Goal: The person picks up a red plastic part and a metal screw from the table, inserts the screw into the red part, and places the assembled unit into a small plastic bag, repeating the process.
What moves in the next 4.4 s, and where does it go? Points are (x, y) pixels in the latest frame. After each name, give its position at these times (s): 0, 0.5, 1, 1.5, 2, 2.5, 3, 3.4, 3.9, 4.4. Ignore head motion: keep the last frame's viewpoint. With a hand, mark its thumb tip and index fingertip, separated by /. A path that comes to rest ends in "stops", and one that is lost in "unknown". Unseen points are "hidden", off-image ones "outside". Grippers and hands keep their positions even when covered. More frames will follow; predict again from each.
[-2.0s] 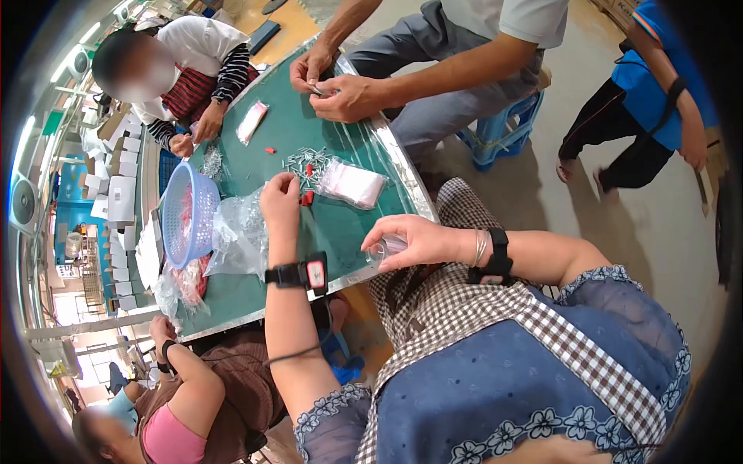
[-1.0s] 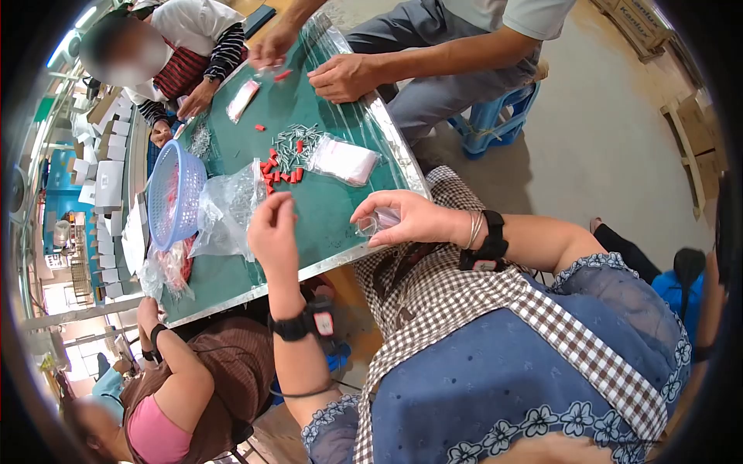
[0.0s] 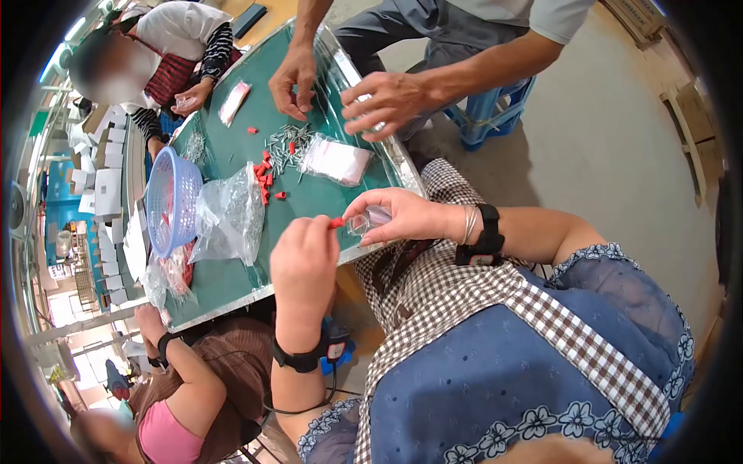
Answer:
small clear zip bag: (360, 224) (365, 222) (360, 218) (357, 232) (363, 237) (361, 235) (162, 202) hidden hidden hidden
small clear zip bag: hidden hidden hidden hidden hidden hidden hidden (388, 205) (382, 206) (338, 213)
bunch of spare zip bags: (380, 213) (381, 213) (380, 213) (381, 213) (381, 212) (382, 209) (379, 204) (393, 206) (385, 201) (377, 197)
red plastic cap: (337, 223) (363, 221) (363, 216) (364, 222) (366, 228) (367, 234) hidden hidden hidden hidden
left hand: (329, 228)/(325, 220) (353, 222)/(354, 211) (354, 233)/(348, 229) (340, 240)/(338, 238) (350, 232)/(346, 231) (343, 241)/(339, 241) (159, 227)/(167, 220) (370, 211)/(368, 201) (365, 204)/(368, 205) (331, 221)/(334, 225)
right hand: (362, 245)/(346, 223) (364, 243)/(348, 217) (362, 242)/(346, 207) (359, 230)/(356, 226) (358, 227)/(359, 225) (360, 221)/(363, 223) (361, 212)/(354, 217) (370, 184)/(346, 178) (369, 187)/(346, 183) (351, 220)/(351, 209)

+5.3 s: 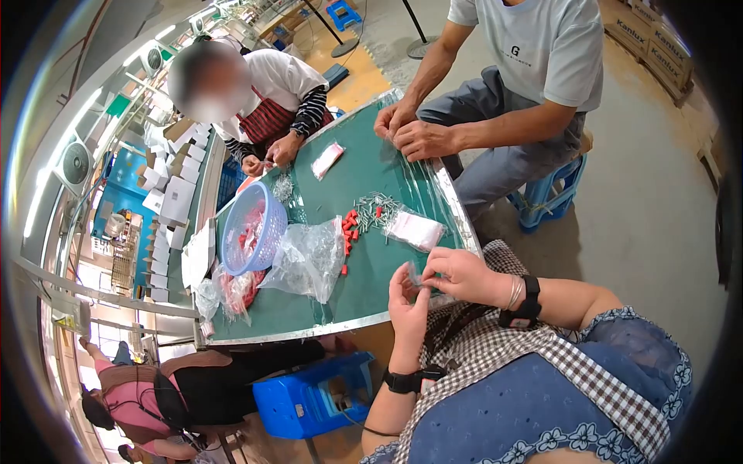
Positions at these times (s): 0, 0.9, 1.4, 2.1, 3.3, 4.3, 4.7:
small clear zip bag: (416, 276) (431, 288) (433, 288) (434, 288) (428, 290) stops
left hand: (421, 282)/(417, 275) (425, 287)/(421, 285) (422, 284)/(422, 277) (424, 278)/(426, 278) (420, 284)/(420, 282) (423, 283)/(421, 287) (418, 284)/(414, 291)
right hand: (430, 284)/(431, 280) (430, 281)/(426, 277) (431, 283)/(436, 281) (425, 270)/(438, 275) (432, 282)/(433, 285) (434, 288)/(439, 281) (432, 280)/(439, 275)

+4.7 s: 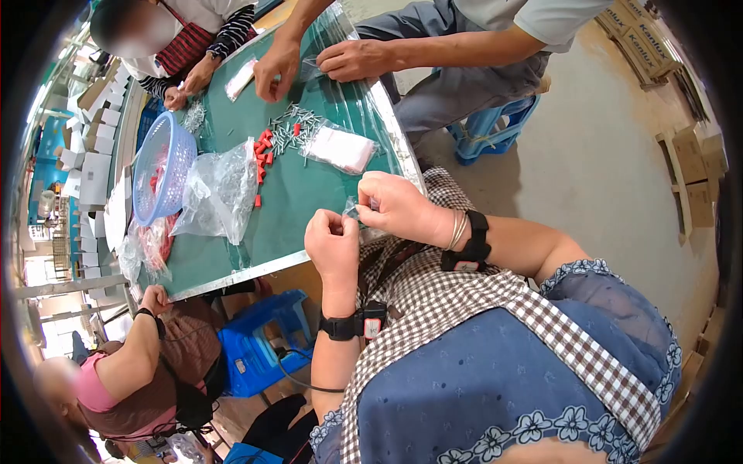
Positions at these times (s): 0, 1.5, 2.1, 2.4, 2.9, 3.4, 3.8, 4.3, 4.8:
small clear zip bag: (355, 216) (369, 219) stops
bunch of spare zip bags: (374, 203) (384, 215) hidden hidden hidden (387, 209) stops
small metal screws: hidden hidden hidden hidden (282, 180) (358, 209) (367, 211) stops
left hand: (344, 216)/(340, 223) (302, 173)/(299, 170) (278, 153)/(273, 157) (280, 149)/(275, 153) (276, 170)/(281, 172) (355, 210)/(351, 207) (330, 210)/(327, 206) (260, 196)/(258, 189) (263, 193)/(262, 188)
right hand: (361, 210)/(370, 204) (368, 244)/(355, 212) (368, 245)/(356, 213) (369, 244)/(356, 212) (369, 243)/(355, 213) (368, 236)/(358, 206) stops

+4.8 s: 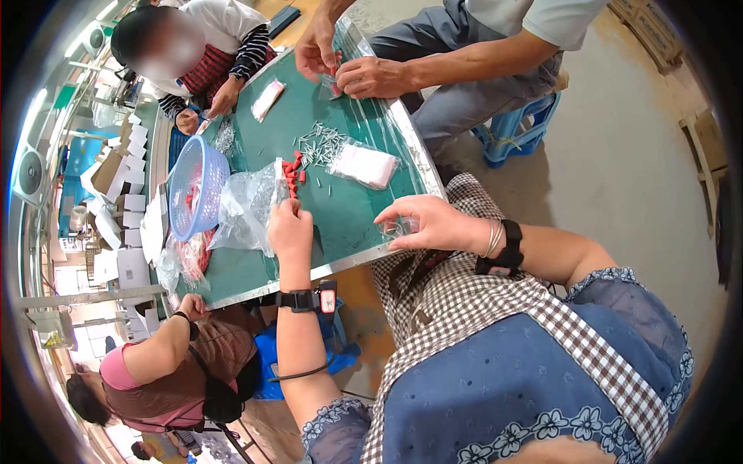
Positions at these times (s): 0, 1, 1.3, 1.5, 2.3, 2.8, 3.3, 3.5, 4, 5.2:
small clear zip bag: (395, 229) (394, 225) (395, 225) (397, 225) (376, 214) (377, 247) (388, 253) (389, 248) (387, 246) hidden
red plastic cap: hidden hidden (390, 223) (393, 225) (367, 223) (364, 260) (388, 259) (393, 255) hidden hidden
left hand: (296, 210)/(295, 204) (371, 227)/(371, 219) (376, 228)/(379, 216) (381, 227)/(386, 212) (370, 232)/(366, 226) (359, 252)/(356, 243) (377, 251)/(374, 248) (369, 250)/(368, 250) (371, 243)/(371, 242) (399, 219)/(397, 212)
right hand: (393, 249)/(381, 223) (394, 248)/(382, 220) (395, 247)/(383, 218) (395, 245)/(383, 217) (394, 232)/(372, 188) (388, 235)/(389, 231) (390, 249)/(392, 242) (391, 244)/(396, 238) (385, 240)/(389, 234) (390, 188)/(368, 186)

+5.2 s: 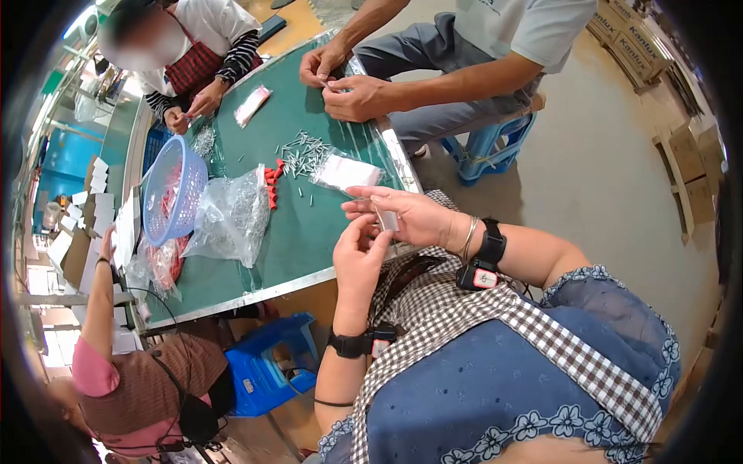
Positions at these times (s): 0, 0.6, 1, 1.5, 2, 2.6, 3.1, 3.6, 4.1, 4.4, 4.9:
small clear zip bag: (384, 217) (376, 227) (331, 232) (350, 244) (355, 236) (363, 238) (361, 244) (364, 238) (364, 241) (365, 237) (366, 246)
left hand: (382, 228)/(379, 222) (361, 224)/(363, 224) (316, 237)/(321, 237) (342, 235)/(346, 240) (357, 241)/(350, 226) (354, 238)/(356, 238) (347, 236)/(349, 235) (365, 240)/(362, 228) (360, 235)/(357, 226) (361, 239)/(358, 228) (358, 239)/(357, 245)
right hand: (375, 196)/(351, 194) (370, 210)/(348, 199) (370, 210)/(354, 208) (359, 243)/(353, 238) (362, 234)/(359, 228) (363, 236)/(372, 229) (366, 241)/(371, 234) (365, 232)/(379, 227) (365, 235)/(363, 231) (369, 237)/(370, 233) (365, 246)/(370, 238)

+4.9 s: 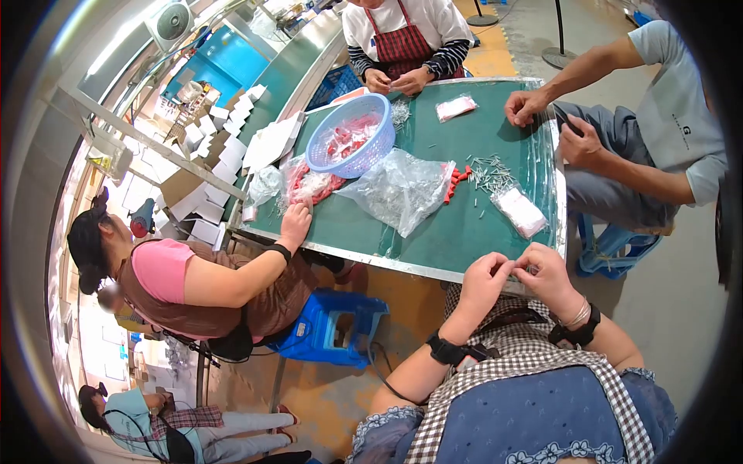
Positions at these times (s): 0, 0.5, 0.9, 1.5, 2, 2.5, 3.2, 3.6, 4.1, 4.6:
small clear zip bag: (514, 271) (512, 262) (514, 262) (515, 265) (510, 267) (520, 280) (523, 278) (529, 266) stops
left hand: (512, 263)/(507, 268) (508, 264)/(508, 264) (506, 260)/(502, 259) (507, 262)/(505, 245) (503, 266)/(501, 240) (512, 268)/(507, 238) (510, 285)/(519, 278) (503, 265)/(509, 256) (480, 211)/(471, 211) (472, 200)/(466, 199)
right hand: (515, 271)/(521, 267) (517, 263)/(519, 265) (520, 259)/(524, 254) (522, 263)/(522, 250) (518, 275)/(519, 255) (513, 296)/(512, 262) (515, 293)/(514, 265) (518, 281)/(519, 257) stops

